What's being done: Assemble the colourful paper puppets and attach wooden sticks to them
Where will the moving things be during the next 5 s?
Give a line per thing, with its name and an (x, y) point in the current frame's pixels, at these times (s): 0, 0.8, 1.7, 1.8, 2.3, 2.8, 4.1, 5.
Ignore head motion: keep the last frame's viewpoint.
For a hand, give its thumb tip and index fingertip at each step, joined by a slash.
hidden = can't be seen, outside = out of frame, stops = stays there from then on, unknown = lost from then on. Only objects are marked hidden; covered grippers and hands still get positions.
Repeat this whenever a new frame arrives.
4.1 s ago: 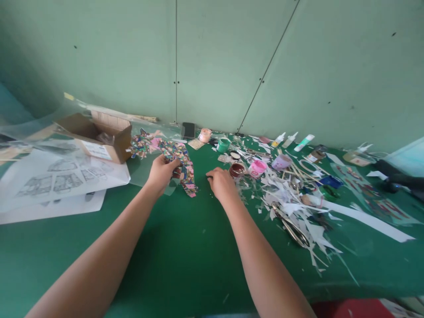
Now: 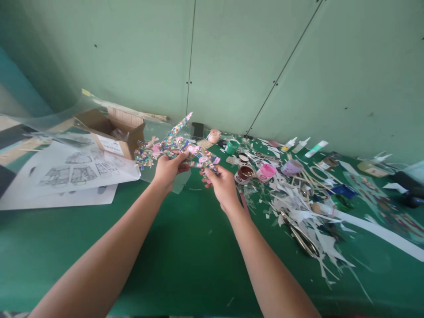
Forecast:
colourful paper puppet figure: (176, 148) (184, 153) (183, 156) (183, 156) (198, 160) (193, 157) (187, 155) (182, 150)
small colourful paper puppet limb piece: (208, 177) (210, 175) (205, 174) (204, 176) (221, 189) (212, 186) (221, 179) (219, 187)
left hand: (192, 152)/(185, 156) (204, 164)/(198, 161) (198, 162)/(194, 161) (200, 163)/(196, 162) (211, 179)/(205, 175) (210, 173)/(205, 171) (207, 166)/(205, 170) (203, 157)/(194, 162)
right hand: (205, 168)/(203, 170) (210, 166)/(208, 172) (208, 168)/(214, 172) (208, 169)/(213, 166) (231, 159)/(228, 163) (209, 173)/(211, 177) (219, 172)/(220, 167) (216, 185)/(214, 171)

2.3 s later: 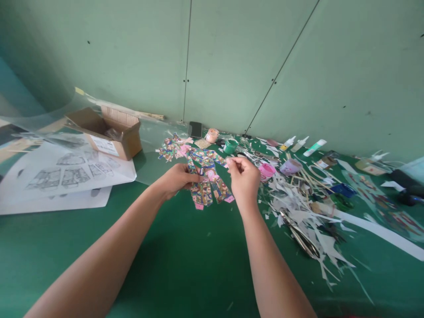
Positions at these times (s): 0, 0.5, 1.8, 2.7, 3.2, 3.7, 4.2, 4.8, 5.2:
colourful paper puppet figure: (195, 161) (190, 157) (184, 155) (179, 150) (179, 152) (181, 156) (182, 158) stops
small colourful paper puppet limb piece: (220, 190) (210, 187) (220, 180) (218, 188) (215, 180) (215, 179) (214, 177) (212, 176) (207, 179)
left hand: (209, 181)/(203, 176) (208, 174)/(203, 172) (205, 166)/(203, 170) (200, 158)/(192, 162) (201, 157)/(196, 161) (207, 167)/(196, 163) (207, 168)/(197, 166) (203, 169)/(198, 168) (199, 170)/(192, 167)
right hand: (230, 160)/(226, 163) (208, 174)/(209, 178) (217, 173)/(218, 167) (214, 186)/(212, 172) (211, 174)/(210, 174) (211, 170)/(211, 171) (212, 169)/(214, 168) (213, 170)/(212, 169) (269, 186)/(264, 186)

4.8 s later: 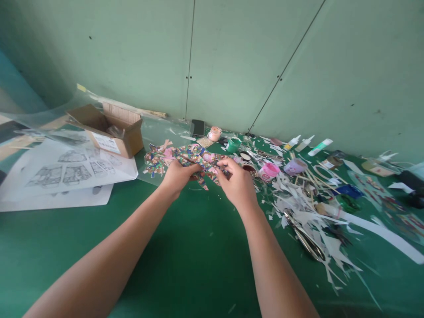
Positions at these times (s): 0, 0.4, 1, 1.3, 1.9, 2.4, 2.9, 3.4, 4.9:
colourful paper puppet figure: (184, 157) (184, 158) (185, 161) (185, 161) (195, 165) (188, 157) (189, 157) (187, 158) (190, 161)
small colourful paper puppet limb piece: (215, 175) (210, 178) (207, 185) (207, 185) hidden hidden hidden hidden hidden
left hand: (206, 167)/(200, 166) (201, 168)/(194, 165) (198, 174)/(195, 173) (198, 175)/(194, 174) (199, 177)/(197, 175) (206, 173)/(202, 170) (209, 173)/(202, 172) (203, 172)/(199, 172) (205, 173)/(199, 173)
right hand: (216, 168)/(214, 167) (272, 185)/(268, 186) (275, 184)/(270, 183) (274, 187)/(271, 183) (290, 168)/(289, 166) (217, 173)/(214, 171) (215, 171)/(211, 171) (208, 179)/(205, 181) (211, 175)/(207, 175)

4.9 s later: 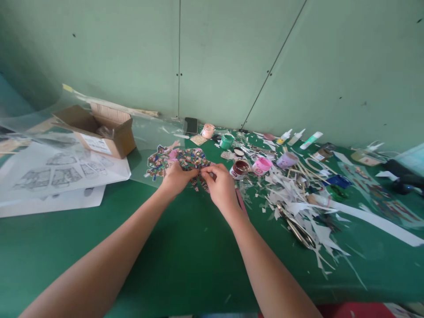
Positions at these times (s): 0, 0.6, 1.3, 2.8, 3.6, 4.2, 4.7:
left hand: (197, 171)/(192, 172) (200, 169)/(197, 173) (190, 163)/(186, 166) (194, 177)/(191, 171) stops
right hand: (204, 172)/(200, 173) (201, 174)/(198, 176) (197, 195)/(197, 199) (199, 184)/(194, 182) (207, 199)/(206, 200) (206, 198)/(205, 201) (204, 181)/(199, 181)

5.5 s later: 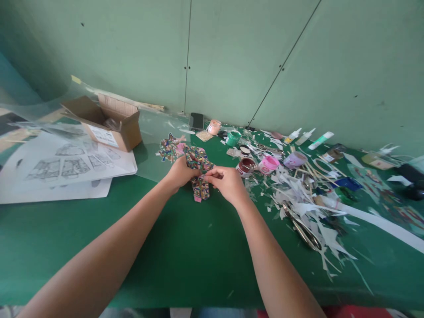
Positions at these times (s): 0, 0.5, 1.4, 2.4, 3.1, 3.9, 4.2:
colourful paper puppet figure: (189, 157) (188, 155) (189, 154) (187, 150) (183, 137) (185, 139) (186, 139)
thin pin with blue head: hidden hidden hidden hidden (202, 170) (210, 164) (210, 164)
left hand: (201, 173)/(200, 165) (202, 169)/(199, 162) (205, 168)/(199, 162) (205, 154)/(198, 158) (195, 138)/(193, 149) (210, 141)/(202, 148) (212, 143)/(204, 150)
right hand: (204, 177)/(205, 178) (207, 174)/(206, 174) (207, 174)/(205, 174) (208, 173)/(208, 175) (213, 173)/(206, 176) (216, 166)/(212, 167) (216, 166)/(212, 167)

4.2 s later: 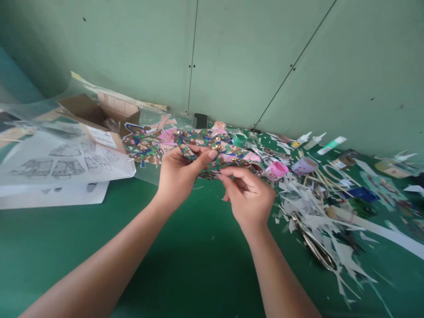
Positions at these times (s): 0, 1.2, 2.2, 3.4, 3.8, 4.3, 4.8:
colourful paper puppet figure: (189, 144) (199, 154) (185, 184) (188, 206) (186, 186) (188, 204) (185, 190)
left hand: (219, 150)/(209, 156) (219, 156)/(208, 163) (212, 172)/(214, 174) (224, 184)/(223, 181) (216, 179)/(217, 180) (223, 191)/(222, 182) (226, 180)/(217, 180)
right hand: (222, 174)/(218, 175) (218, 172)/(221, 172) (220, 183)/(222, 168) (225, 180)/(218, 171) (219, 180)/(215, 171) (225, 181)/(221, 176) (222, 179)/(217, 169)

